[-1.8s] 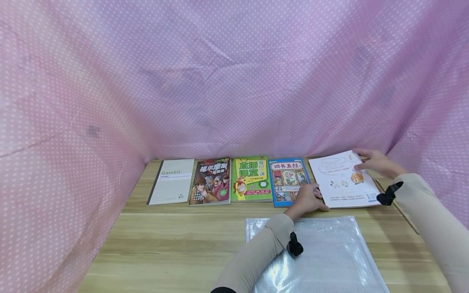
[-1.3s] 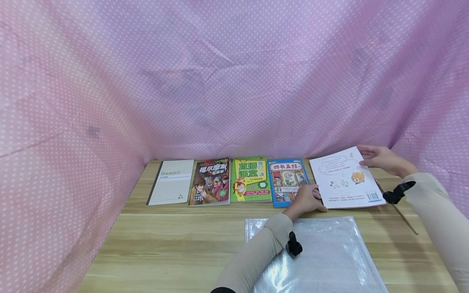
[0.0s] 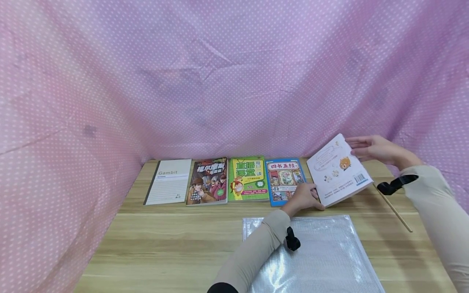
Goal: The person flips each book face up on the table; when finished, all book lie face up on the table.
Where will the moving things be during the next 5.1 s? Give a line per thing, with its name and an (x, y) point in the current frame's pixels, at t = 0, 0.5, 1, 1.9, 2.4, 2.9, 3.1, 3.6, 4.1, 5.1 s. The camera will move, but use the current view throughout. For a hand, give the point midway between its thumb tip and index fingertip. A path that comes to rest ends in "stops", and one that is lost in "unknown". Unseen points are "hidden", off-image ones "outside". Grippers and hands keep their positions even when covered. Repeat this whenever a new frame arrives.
white book with orange cartoon cat: (339, 171) (333, 169) (330, 169) (323, 169) (314, 170) (310, 172) (309, 174) (307, 174) (306, 174) (309, 177)
left hand: (322, 200) (321, 198) (323, 194) (327, 163) (316, 160) (307, 163) (304, 164) (300, 167) (297, 169) (292, 179)
right hand: (350, 146) (339, 143) (334, 143) (325, 148) (315, 157) (307, 164) (306, 166) (305, 168) (305, 169) (312, 169)

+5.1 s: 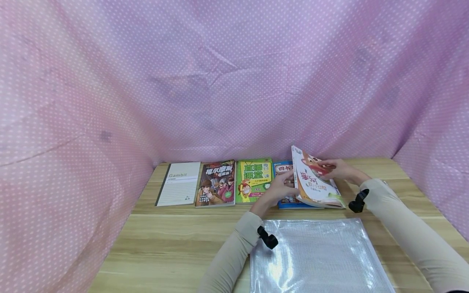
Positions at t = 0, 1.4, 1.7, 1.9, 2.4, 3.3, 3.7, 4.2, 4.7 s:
white book with orange cartoon cat: (317, 179) (332, 182) (334, 183) (335, 183) (341, 183) stops
left hand: (300, 181) (312, 188) (315, 189) (318, 189) (323, 190) stops
right hand: (321, 171) (341, 175) (344, 175) (346, 174) (351, 174) stops

